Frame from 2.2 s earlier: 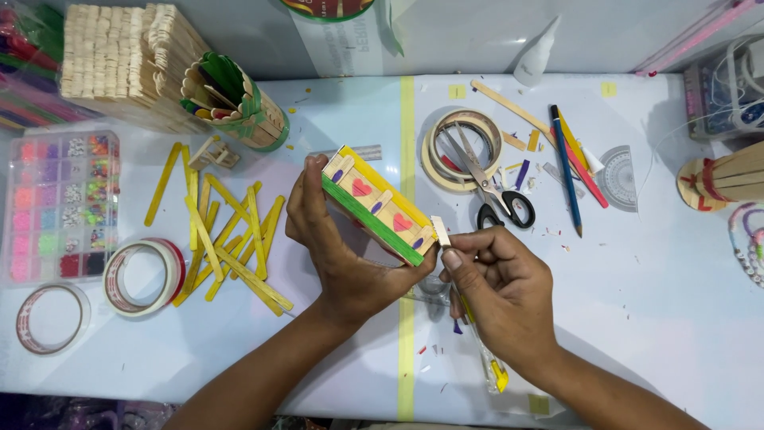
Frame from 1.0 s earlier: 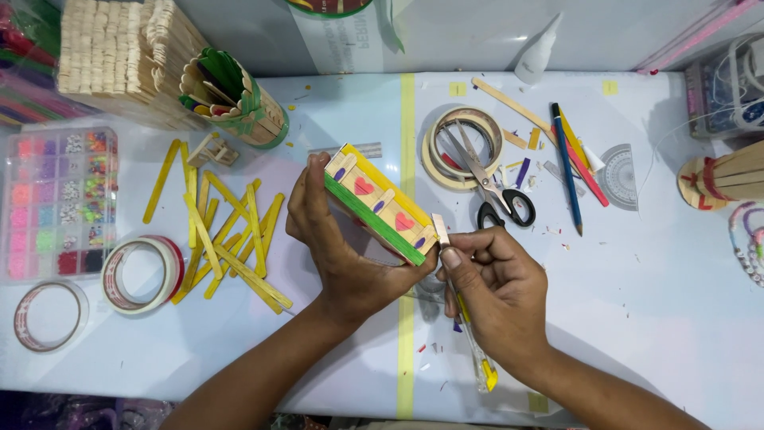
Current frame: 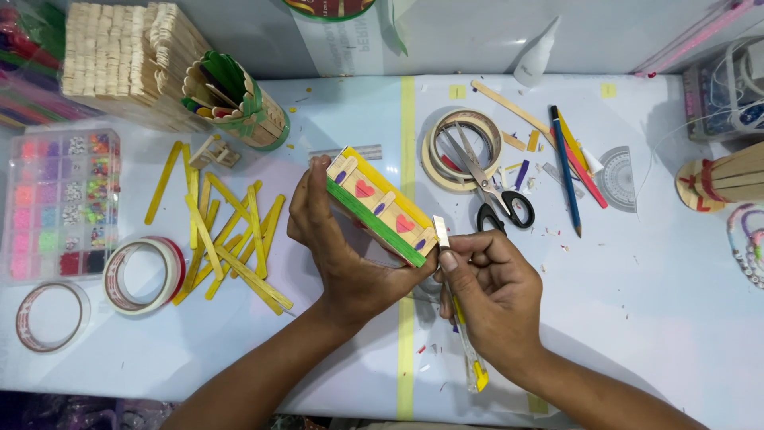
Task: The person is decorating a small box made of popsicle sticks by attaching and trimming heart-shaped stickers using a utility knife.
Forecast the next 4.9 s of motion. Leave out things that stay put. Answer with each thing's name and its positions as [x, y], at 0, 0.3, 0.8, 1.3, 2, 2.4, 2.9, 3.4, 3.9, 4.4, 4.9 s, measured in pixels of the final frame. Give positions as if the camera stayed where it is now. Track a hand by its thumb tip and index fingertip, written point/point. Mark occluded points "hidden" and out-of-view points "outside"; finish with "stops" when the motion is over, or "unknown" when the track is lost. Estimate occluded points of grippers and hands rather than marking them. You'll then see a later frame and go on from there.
popsicle-stick box with red hearts: [381, 208] [380, 207] [381, 209] [365, 198] [357, 202] [362, 210] [375, 206] stops
clear and yellow utility knife: [458, 309] [458, 306] [457, 306] [475, 291] [488, 273] [483, 275] [476, 295] [468, 296] [466, 298] [465, 303] [459, 309]
left hand: [443, 247]/[316, 171] [441, 245]/[317, 170] [444, 242]/[316, 175] [434, 233]/[293, 162] [385, 220]/[275, 135] [364, 207]/[288, 136] [440, 242]/[304, 167] [442, 239]/[312, 166] stops
right hand: [447, 258]/[445, 250] [448, 256]/[446, 247] [447, 256]/[448, 247] [474, 246]/[474, 237] [485, 229]/[481, 222] [481, 234]/[477, 224] [464, 248]/[462, 242] [454, 248]/[456, 243] [451, 249]/[455, 245] [450, 251]/[453, 248] [444, 260]/[447, 257]

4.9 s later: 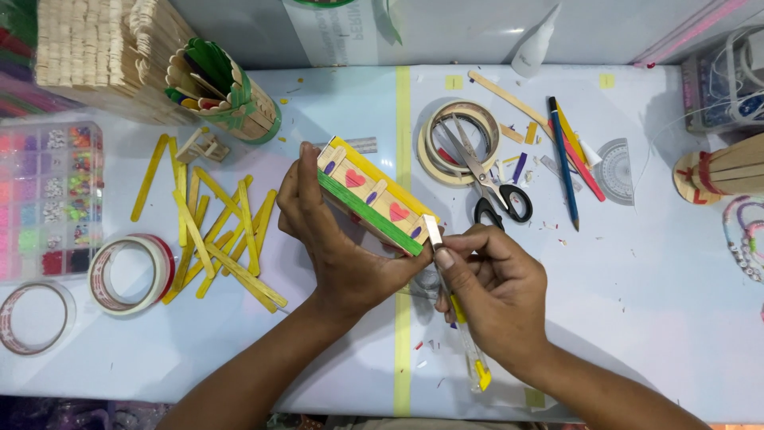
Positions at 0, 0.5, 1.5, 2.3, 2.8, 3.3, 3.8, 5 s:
popsicle-stick box with red hearts: [375, 198] [375, 198] [359, 202] [355, 195] [359, 188] [373, 190] [390, 195] [411, 192]
clear and yellow utility knife: [457, 307] [467, 294] [506, 250] [498, 255] [498, 262] [484, 270] [490, 261] [513, 246]
left hand: [439, 239]/[303, 157] [439, 232]/[304, 156] [347, 198]/[285, 131] [299, 164]/[340, 142] [343, 198]/[280, 127] [390, 246]/[281, 131] [391, 264]/[294, 131] [396, 252]/[322, 130]
right hand: [441, 256]/[444, 253] [457, 244]/[459, 237] [512, 194]/[511, 193] [498, 204]/[496, 201] [491, 206]/[470, 203] [458, 214]/[452, 240] [464, 211]/[463, 221] [482, 205]/[483, 211]

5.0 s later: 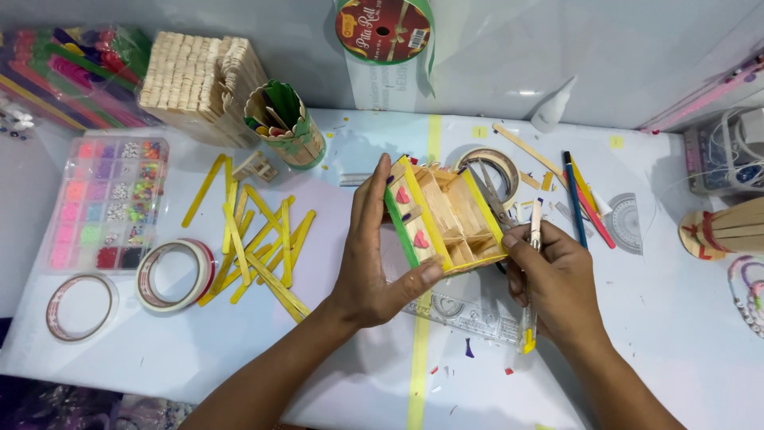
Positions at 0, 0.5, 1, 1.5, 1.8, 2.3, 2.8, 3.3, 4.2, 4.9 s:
popsicle-stick box with red hearts: [446, 219] [450, 218] [436, 225] [423, 228] [425, 226] stops
clear and yellow utility knife: [532, 277] [533, 276] [522, 280] [522, 294] [517, 311] [508, 317] [505, 318] [495, 322] [489, 322] [486, 321]
left hand: [437, 265]/[381, 159] [434, 267]/[385, 157] [464, 303]/[365, 160] [470, 289]/[359, 172] [469, 280]/[377, 171] [468, 274]/[377, 178] stops
right hand: [506, 238]/[505, 244] [508, 235]/[508, 244] [495, 241]/[497, 245] [511, 251]/[485, 226] [499, 272]/[497, 266] [487, 271]/[486, 271] [484, 269]/[481, 270] [480, 271]/[478, 276] stops

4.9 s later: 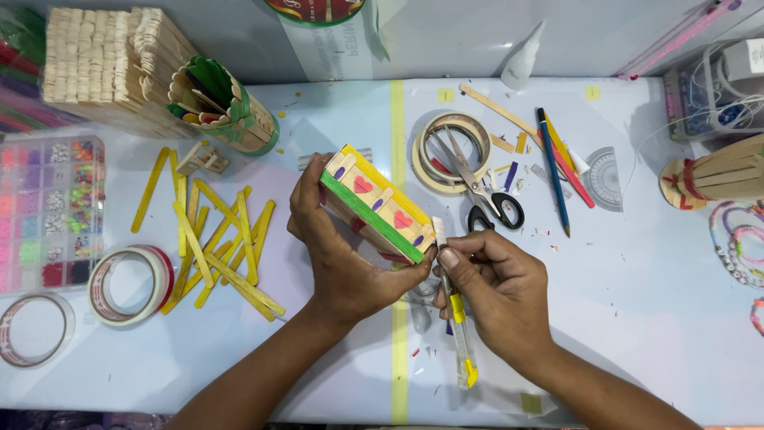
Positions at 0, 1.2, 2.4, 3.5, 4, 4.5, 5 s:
popsicle-stick box with red hearts: [377, 207] [371, 200] [399, 212] [414, 207] [414, 199] [411, 188] [425, 200]
clear and yellow utility knife: [456, 306] [483, 272] [498, 247] [512, 243] [522, 234] [514, 237] [523, 244]
left hand: [436, 254]/[317, 166] [429, 251]/[302, 152] [348, 200]/[346, 152] [363, 223]/[354, 152] [351, 220]/[331, 144] [342, 213]/[316, 139] [345, 210]/[352, 151]
right hand: [445, 257]/[440, 258] [482, 228]/[473, 220] [462, 244]/[458, 235] [485, 223]/[478, 219] [504, 212]/[495, 195] [466, 243]/[494, 157] [469, 244]/[497, 178]

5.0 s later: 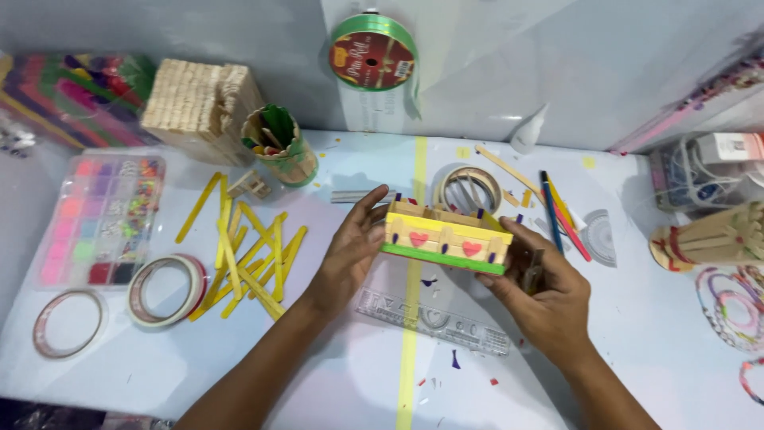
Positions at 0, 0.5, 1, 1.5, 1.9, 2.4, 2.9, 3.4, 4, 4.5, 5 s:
popsicle-stick box with red hearts: [446, 235] [444, 238] [436, 243] [417, 219] [421, 222] [454, 246] [470, 268] [489, 326] [477, 321] [444, 288] [455, 298]
clear and yellow utility knife: [530, 281] [535, 286] [525, 285] [524, 277] [531, 274] [558, 269] [570, 266] [553, 277] [531, 274] [522, 276] [506, 294]
left hand: [380, 236]/[386, 190] [378, 235]/[401, 192] [367, 232]/[399, 186] [388, 244]/[361, 172] [407, 256]/[359, 173] [392, 251]/[406, 210] [425, 306]/[428, 261] [461, 390]/[454, 231] [471, 400]/[456, 231] [428, 346]/[427, 200] [461, 372]/[448, 230]
right hand: [482, 277]/[509, 222] [481, 286]/[509, 232] [481, 294]/[500, 252] [488, 267]/[495, 225] [493, 266]/[487, 230] [509, 282]/[516, 231] [518, 255]/[526, 236] [503, 269]/[502, 259] [488, 269]/[488, 259] [519, 261]/[492, 249] [469, 283]/[472, 298]

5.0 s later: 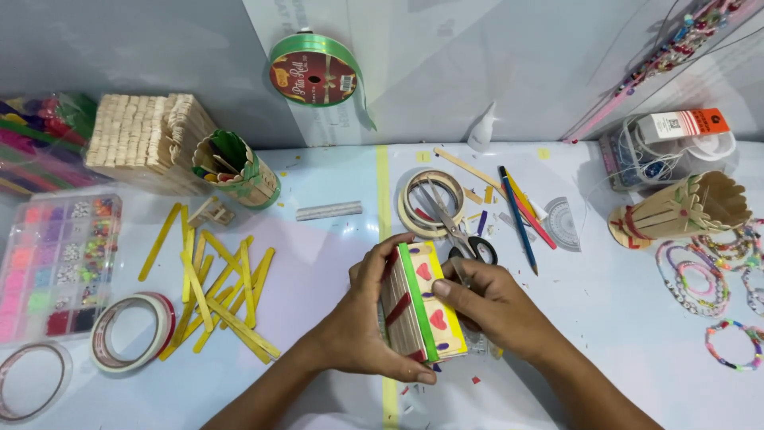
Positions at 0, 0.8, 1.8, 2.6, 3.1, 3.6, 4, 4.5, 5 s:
popsicle-stick box with red hearts: [421, 303] [414, 305] [394, 312] [407, 320] [407, 323] [404, 325] [404, 326] [402, 329] [398, 328]
clear and yellow utility knife: [472, 293] [484, 308] [501, 271] [497, 259] [497, 259] [491, 259] [489, 260] [487, 263] [482, 265]
left hand: [431, 378]/[407, 237] [411, 378]/[393, 216] [358, 373]/[400, 220] [367, 395]/[411, 226] [366, 398]/[416, 231] [360, 399]/[426, 248] [360, 399]/[425, 245] [362, 407]/[421, 245] [354, 399]/[421, 246]
right hand: [435, 286]/[441, 300] [449, 286]/[448, 298] [471, 273]/[458, 256] [468, 273]/[452, 254] [469, 277]/[449, 259] [467, 280]/[447, 262] [466, 281]/[445, 261] [464, 284]/[445, 263] [460, 285]/[441, 263]

